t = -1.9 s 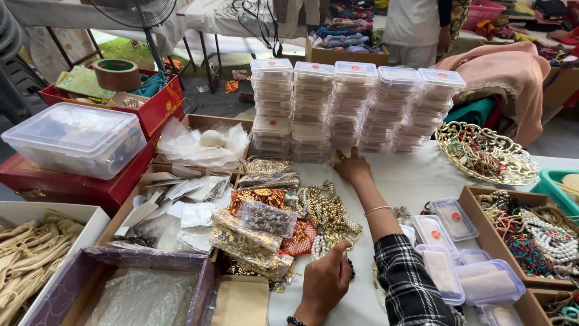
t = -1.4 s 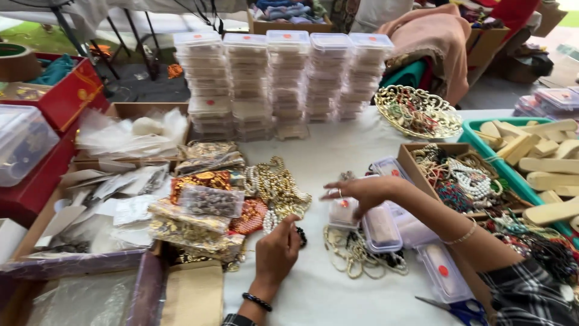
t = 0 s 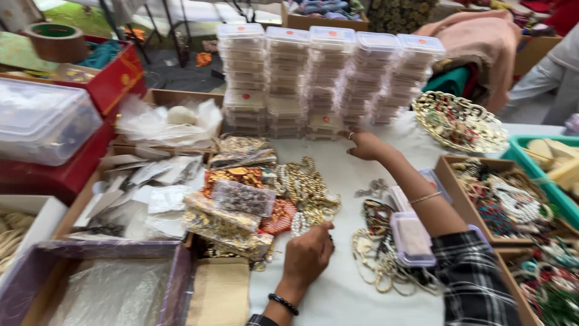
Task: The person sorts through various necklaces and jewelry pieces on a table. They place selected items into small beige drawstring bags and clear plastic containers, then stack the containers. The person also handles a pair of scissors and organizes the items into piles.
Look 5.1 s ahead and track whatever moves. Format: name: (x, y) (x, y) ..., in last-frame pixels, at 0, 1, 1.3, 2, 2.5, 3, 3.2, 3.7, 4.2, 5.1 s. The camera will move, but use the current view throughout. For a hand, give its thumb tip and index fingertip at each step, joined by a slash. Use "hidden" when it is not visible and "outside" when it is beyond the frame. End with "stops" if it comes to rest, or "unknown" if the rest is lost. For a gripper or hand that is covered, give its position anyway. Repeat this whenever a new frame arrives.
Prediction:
small clear plastic container: (413, 238) (363, 163) (363, 148) (359, 132) stops
small clear container with red sticker: (432, 185) (432, 185) (432, 185) (432, 185) (425, 180) (418, 176) (411, 158) (357, 122) (356, 123) (361, 120)
right hand: (349, 153)/(340, 132) (372, 168)/(373, 149) (371, 157)/(368, 144) (368, 151)/(367, 131) (406, 184)/(416, 157) (406, 188)/(419, 158) (396, 171)/(404, 138) (377, 142)/(357, 122) (365, 141)/(357, 126) (391, 185)/(383, 168)

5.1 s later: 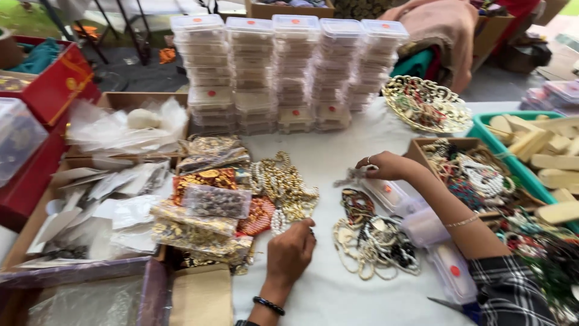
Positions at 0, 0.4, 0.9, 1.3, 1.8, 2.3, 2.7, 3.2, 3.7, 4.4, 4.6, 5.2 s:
small clear container with red sticker: (386, 192) (383, 166) (376, 141) (363, 123) (369, 119) stops
small clear plastic container: (425, 226) (425, 226) (425, 226) (425, 226) (425, 226) (451, 230) (420, 183) (375, 108) stops
small clear plastic container: (413, 207) (413, 207) (413, 207) (413, 207) (413, 207) (413, 207) (413, 207) hidden hidden (421, 208) (409, 206) (303, 118)
white and black bead strands: (281, 224) (281, 226) (283, 224) (283, 223) (282, 221) (279, 226) (282, 224) (282, 225) (282, 227) (284, 232) (285, 233) (290, 236)
left hand: (309, 232)/(312, 225) (305, 233)/(308, 226) (311, 233)/(314, 227) (314, 232)/(316, 226) (309, 231)/(311, 224) (304, 233)/(307, 226) (306, 232)/(308, 226) (308, 235)/(310, 228) (306, 236)/(308, 228) (314, 246)/(318, 240) (316, 249)/(320, 244) (324, 249)/(327, 243)
right hand: (367, 175)/(358, 159) (370, 178)/(377, 151) (374, 145)/(374, 139) (361, 125)/(370, 120) (370, 139)/(365, 123) (440, 251)/(397, 210) (402, 191)/(390, 181) (375, 133)/(367, 114) (373, 142)/(361, 115) (405, 219)/(416, 202) (405, 215)/(402, 194) (319, 130)/(306, 114)

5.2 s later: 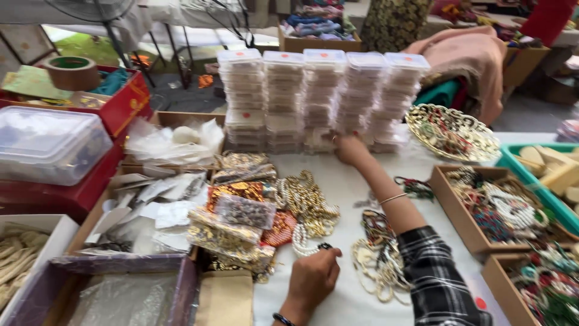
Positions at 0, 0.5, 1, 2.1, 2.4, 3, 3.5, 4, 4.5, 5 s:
small clear container with red sticker: (386, 146) (386, 146) (386, 146) (386, 146) (386, 146) (386, 146) (386, 146) (385, 141) (394, 121) (356, 123)
small clear plastic container: (387, 136) (387, 136) (387, 136) (387, 136) (386, 131) (398, 118) (319, 124) stops
small clear container with red sticker: (481, 303) (475, 298) (468, 292) (353, 131) stops
right hand: (337, 149)/(325, 134) (339, 166)/(333, 142) (448, 304)/(452, 256) (369, 148)/(355, 130) (389, 141)/(380, 131) (399, 129)/(404, 128) (338, 129)/(342, 123) (389, 152)/(395, 142) (399, 133)/(404, 128) (383, 125)/(382, 113)

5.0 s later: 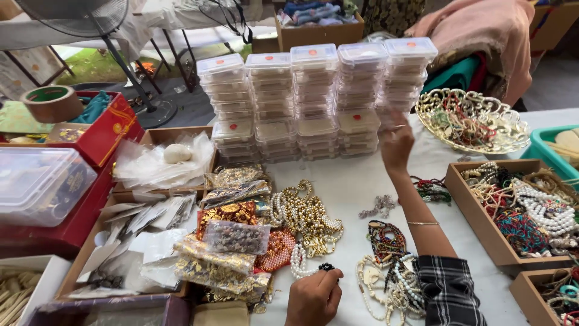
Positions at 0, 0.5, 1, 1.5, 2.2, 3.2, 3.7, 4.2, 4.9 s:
white and black bead strands: (301, 266) (306, 285) outside stops
cream bead necklace: hidden hidden (375, 278) (394, 264) (393, 262) (346, 283) (359, 294) (374, 261) (355, 270)
right hand: (387, 125)/(385, 111) (374, 225)/(367, 214) (392, 249)/(396, 233) (408, 242)/(415, 228) (398, 253)/(398, 247) (350, 298)/(347, 268) (354, 313)/(347, 281) (508, 250)/(502, 254) (484, 237)/(481, 228)

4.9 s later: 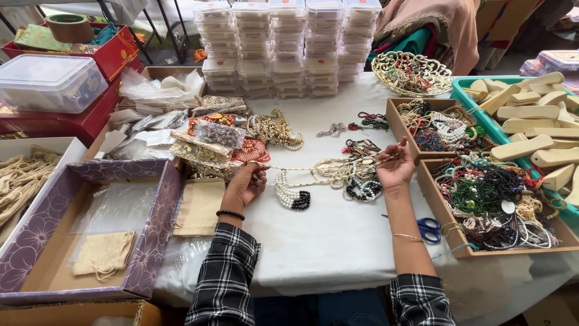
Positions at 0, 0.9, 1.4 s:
cream bead necklace: (312, 168) (303, 184) (299, 187)
left hand: (260, 163)/(265, 167) (297, 169)/(316, 172) (289, 171)/(311, 181)
right hand: (406, 144)/(405, 138) (312, 185)/(315, 183) (310, 183)/(302, 169)

